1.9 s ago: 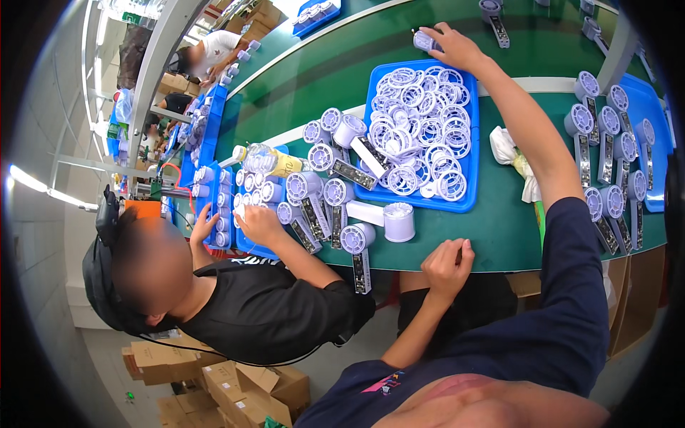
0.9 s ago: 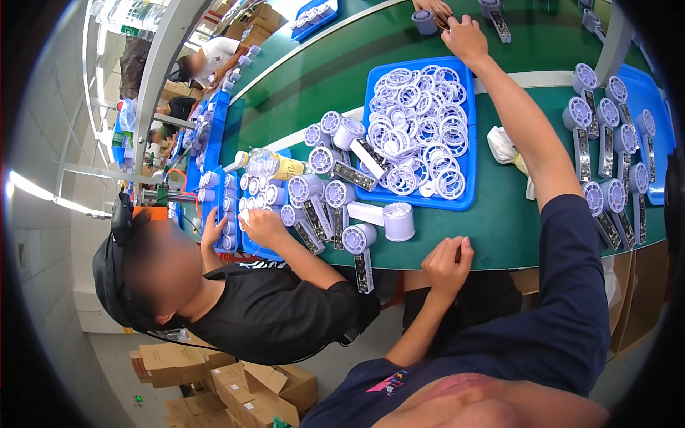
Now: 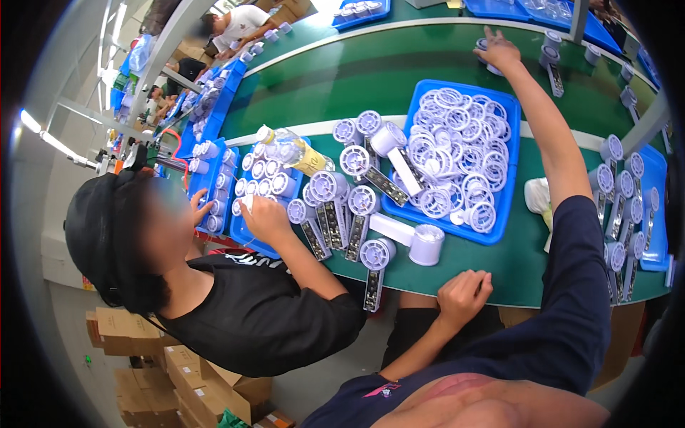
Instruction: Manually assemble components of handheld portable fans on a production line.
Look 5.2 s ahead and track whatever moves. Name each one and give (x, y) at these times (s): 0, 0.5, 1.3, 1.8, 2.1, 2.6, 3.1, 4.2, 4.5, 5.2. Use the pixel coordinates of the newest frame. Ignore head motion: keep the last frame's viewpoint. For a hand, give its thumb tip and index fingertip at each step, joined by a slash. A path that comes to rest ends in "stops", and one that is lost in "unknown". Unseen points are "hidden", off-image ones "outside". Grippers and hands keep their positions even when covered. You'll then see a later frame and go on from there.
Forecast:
lavender fan head with wire: (484, 46) (482, 60) (441, 320) (448, 329) (450, 328) (450, 327) (449, 327) (425, 340) (417, 346) (442, 360)
lavender fan head with wire: (496, 67) (510, 85) (517, 244) (516, 252) stops
left hand: (487, 274)/(483, 276) (485, 268)/(481, 263) (466, 327)/(437, 296) (466, 333)/(444, 307) (462, 336)/(450, 309) (455, 339)/(450, 312) (452, 341)/(450, 314) (429, 352)/(435, 319) (385, 335)/(440, 328) (450, 364)/(451, 348)
right hand: (475, 52)/(484, 27) (488, 76)/(477, 41) (501, 236)/(509, 209) (471, 329)/(471, 301) (466, 329)/(461, 309) (459, 323)/(456, 313) (460, 325)/(455, 315) (453, 344)/(449, 325) (447, 353)/(445, 336) (436, 353)/(447, 351)

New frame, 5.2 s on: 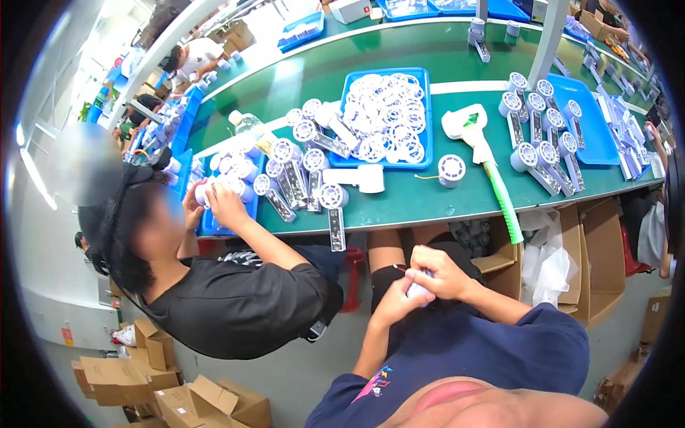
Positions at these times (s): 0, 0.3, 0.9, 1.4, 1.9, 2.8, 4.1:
lavender fan head with wire: (420, 287) (414, 312) (423, 327) (424, 329) (424, 329) (423, 325) (427, 293)
left hand: (431, 294)/(428, 283) (422, 310)/(424, 302) (424, 323)/(434, 325) (430, 333)/(434, 323) (433, 334)/(433, 321) (432, 331)/(433, 316) (435, 301)/(431, 285)
right hand: (410, 274)/(421, 272) (401, 289)/(415, 293) (411, 297)/(420, 310) (414, 306)/(424, 314) (414, 309)/(423, 315) (415, 305)/(424, 311) (417, 267)/(429, 275)

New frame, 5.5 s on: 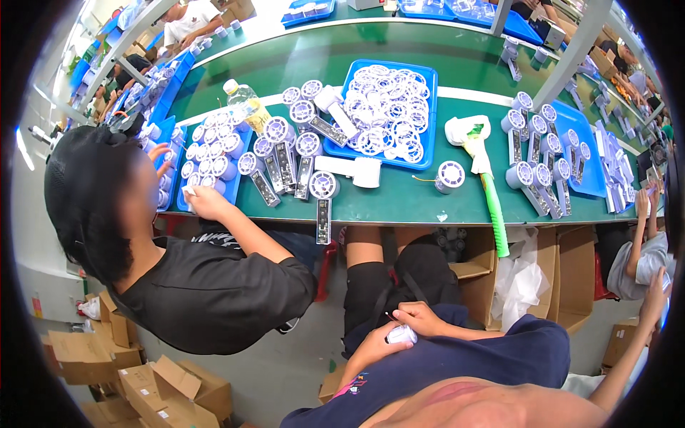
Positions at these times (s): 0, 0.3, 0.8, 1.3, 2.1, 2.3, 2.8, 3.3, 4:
lavender fan head with wire: (401, 335) (396, 330) (392, 259) (398, 269) (404, 254) (401, 251) (396, 253) (397, 253) (416, 256)
left hand: (410, 343)/(405, 324) (406, 336)/(399, 319) (403, 270)/(388, 246) (409, 282)/(392, 253) (408, 267)/(394, 233) (406, 261)/(390, 234) (399, 257)/(390, 241) (397, 260)/(383, 242) (402, 267)/(379, 228)
right hand: (395, 313)/(405, 319) (394, 315)/(398, 315) (398, 244)/(391, 248) (411, 254)/(396, 257) (411, 261)/(407, 232) (406, 254)/(407, 230) (404, 254)/(402, 232) (402, 256)/(400, 235) (427, 250)/(415, 238)

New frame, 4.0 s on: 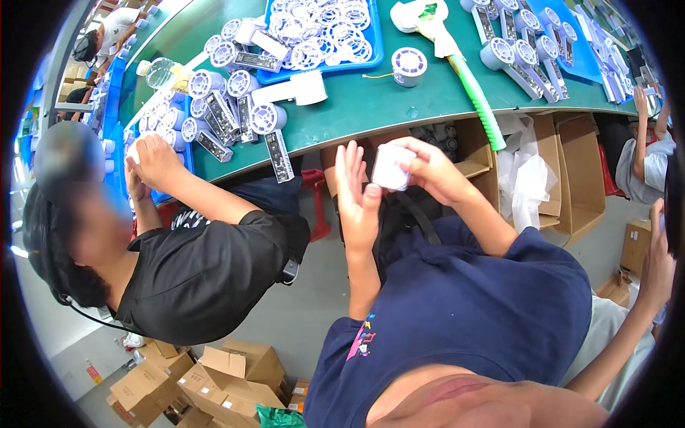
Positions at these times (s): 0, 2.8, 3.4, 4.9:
lavender fan head with wire: (393, 167) (588, 105) (458, 69) (373, 76)
left hand: (374, 185)/(340, 146) (351, 151)/(346, 158) (352, 171)/(354, 175) (351, 165)/(352, 169)
right hand: (402, 158)/(387, 146) (579, 101)/(594, 100) (449, 83)/(465, 51) (376, 100)/(370, 63)

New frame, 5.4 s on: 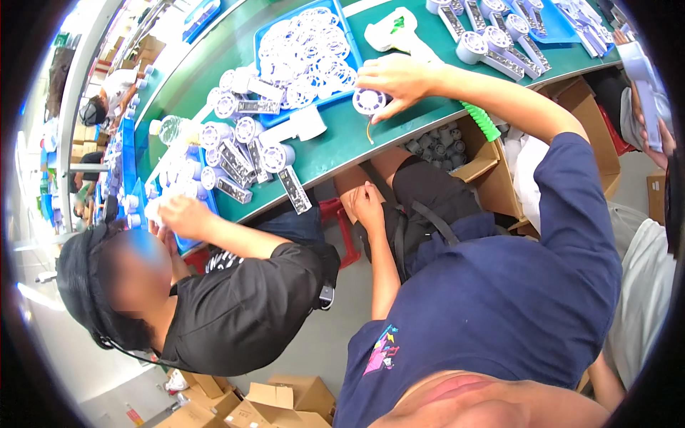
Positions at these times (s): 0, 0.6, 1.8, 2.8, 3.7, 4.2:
right hand: (378, 121)/(363, 86) (377, 118)/(377, 80) (549, 14)/(549, 11) (534, 2)/(546, 5) (517, 47)/(521, 41) (501, 70)/(511, 53)

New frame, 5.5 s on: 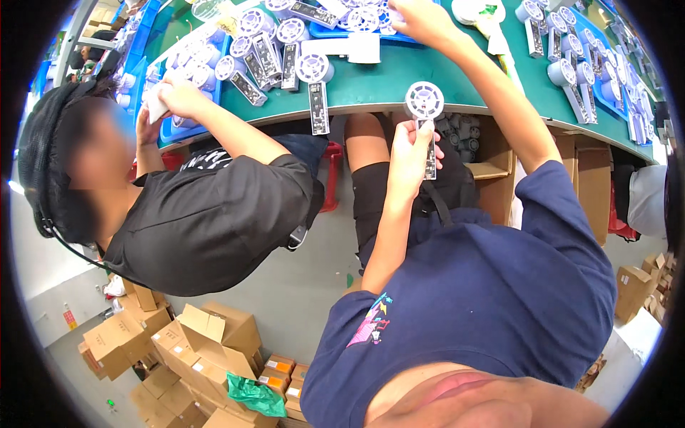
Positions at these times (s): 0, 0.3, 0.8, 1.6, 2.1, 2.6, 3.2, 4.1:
handheld fan with open handle: (426, 120) (426, 109) (434, 106) (427, 108) (409, 111) (421, 111) stops
small white round cap: hidden (436, 59) (448, 89) (427, 86) (410, 89) (423, 88) stops
white plastic grille ring: hidden hidden hidden hidden (453, 64) (449, 75) (428, 86) (426, 87)
left hand: (423, 122)/(423, 124) (433, 109)/(426, 115) (450, 114)/(431, 117) (430, 111)/(427, 116) (411, 113)/(413, 120) (423, 111)/(423, 119) (415, 111)/(430, 119) (403, 107)/(426, 121)
right hand: (390, 20)/(389, 5) (439, 66)/(438, 49) (450, 98)/(454, 84) (416, 23)/(425, 16) (455, 55)/(464, 48) (451, 89)/(457, 64) (420, 104)/(438, 74) (423, 106)/(433, 72)

